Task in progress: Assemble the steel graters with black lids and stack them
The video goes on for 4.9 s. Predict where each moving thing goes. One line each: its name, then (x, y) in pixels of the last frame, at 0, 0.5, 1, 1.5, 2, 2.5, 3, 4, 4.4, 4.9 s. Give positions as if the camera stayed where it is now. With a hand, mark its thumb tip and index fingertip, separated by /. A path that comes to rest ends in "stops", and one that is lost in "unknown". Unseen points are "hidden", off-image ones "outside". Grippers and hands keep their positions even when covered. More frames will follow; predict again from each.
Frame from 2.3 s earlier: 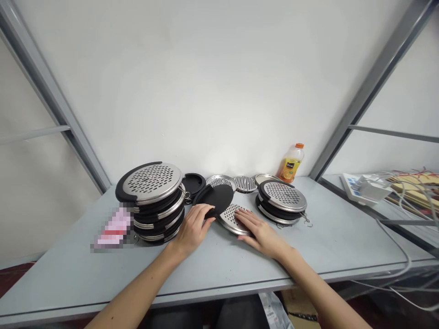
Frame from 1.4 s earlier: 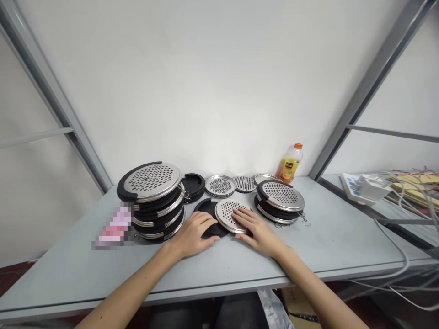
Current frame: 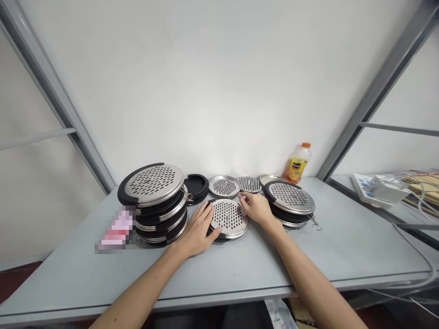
left hand: (220, 228)/(216, 207) (222, 241)/(217, 207) (222, 245)/(212, 201) (216, 235)/(211, 201) (220, 237)/(211, 199) (223, 238)/(214, 201) (222, 241)/(211, 203) (222, 239)/(214, 205) stops
right hand: (239, 196)/(238, 198) (239, 209)/(236, 208) (235, 214)/(230, 209) (242, 241)/(234, 205) (240, 243)/(232, 206) (238, 244)/(230, 207) (241, 236)/(234, 204) (240, 229)/(234, 204) (237, 235)/(233, 210) (237, 232)/(232, 207)

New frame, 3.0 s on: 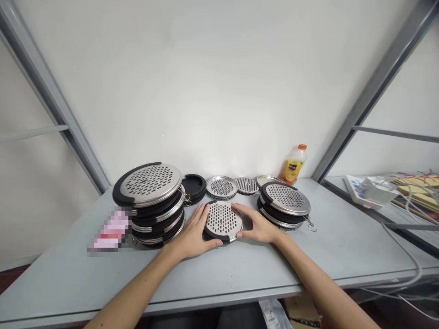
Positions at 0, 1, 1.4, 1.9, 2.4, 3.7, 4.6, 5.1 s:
black round lid: (212, 235) (212, 233) (213, 233) (213, 233) (213, 233) (223, 216) (225, 211) (222, 223)
left hand: (220, 242)/(209, 204) (219, 240)/(212, 205) (220, 241)/(210, 205) (220, 241)/(210, 208) (220, 240)/(210, 208) (203, 210)/(212, 218) (208, 213)/(204, 194) (224, 252)/(213, 202)
right hand: (238, 237)/(232, 204) (238, 230)/(232, 204) (235, 235)/(231, 210) (235, 233)/(229, 207) (236, 230)/(230, 204) (236, 221)/(232, 204) (243, 209)/(241, 201) (236, 219)/(235, 219)

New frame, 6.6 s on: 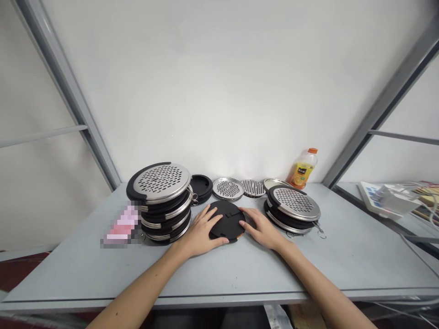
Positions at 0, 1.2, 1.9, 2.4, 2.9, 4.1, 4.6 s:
short stack of steel graters with black lids: (293, 205) (285, 203) (281, 202) (283, 204) (279, 202) stops
left hand: (227, 243)/(224, 216) (227, 241)/(223, 216) (251, 234)/(244, 203) (283, 221)/(267, 195) unknown
right hand: (242, 223)/(238, 209) (296, 200)/(298, 195) (301, 195)/(297, 193) unknown

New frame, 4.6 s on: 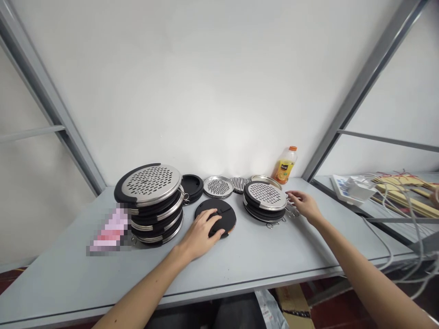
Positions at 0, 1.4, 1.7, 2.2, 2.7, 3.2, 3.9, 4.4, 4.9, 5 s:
small metal hook clip: hidden hidden hidden hidden hidden hidden (294, 213) (293, 211) (291, 177) (290, 168)
left hand: (221, 230)/(223, 218) (217, 228)/(221, 218) (217, 228)/(221, 217) (216, 225)/(220, 216) (216, 225)/(221, 217) (217, 226)/(221, 218) (216, 227)/(220, 218) (216, 225)/(220, 217) (215, 225)/(212, 210) (217, 227)/(211, 209)
right hand: (287, 194)/(286, 194) (292, 199)/(283, 196) (293, 196)/(284, 191) (296, 190)/(288, 187) (289, 200)/(279, 190) (294, 204)/(284, 191) (287, 195)/(283, 188) (296, 212)/(296, 214) unknown

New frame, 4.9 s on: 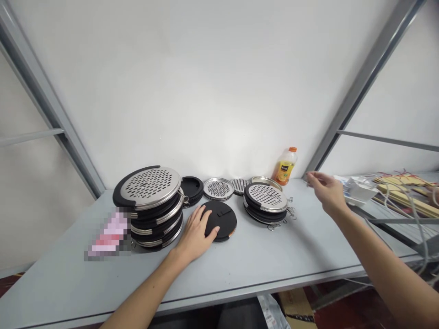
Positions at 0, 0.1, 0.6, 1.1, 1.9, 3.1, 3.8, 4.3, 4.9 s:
small metal hook clip: (291, 178) (290, 168) (217, 188) (218, 194) (220, 194) (214, 203) (212, 203) (217, 198) (219, 196)
left hand: (215, 227)/(213, 212) (217, 229)/(211, 211) (221, 241)/(212, 215) (216, 247)/(213, 222) (227, 239)/(221, 212) (212, 206)/(213, 205) (208, 204)/(212, 204) (213, 207)/(214, 202) (216, 221)/(216, 209)

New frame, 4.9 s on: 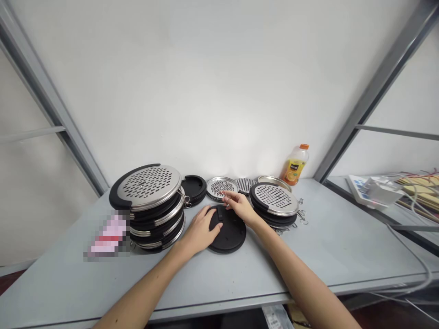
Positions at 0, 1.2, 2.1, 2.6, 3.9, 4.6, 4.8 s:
black round lid: (226, 228) (222, 213) (226, 228) stops
small metal hook clip: (222, 196) (233, 186) (223, 200) (219, 203) stops
left hand: (219, 223)/(219, 210) (224, 225)/(223, 205) (229, 261)/(223, 213) (220, 223)/(218, 210) (221, 212)/(219, 201) stops
right hand: (222, 197)/(220, 192) (234, 185)/(232, 184) (225, 201)/(222, 200) (225, 206)/(218, 203) stops

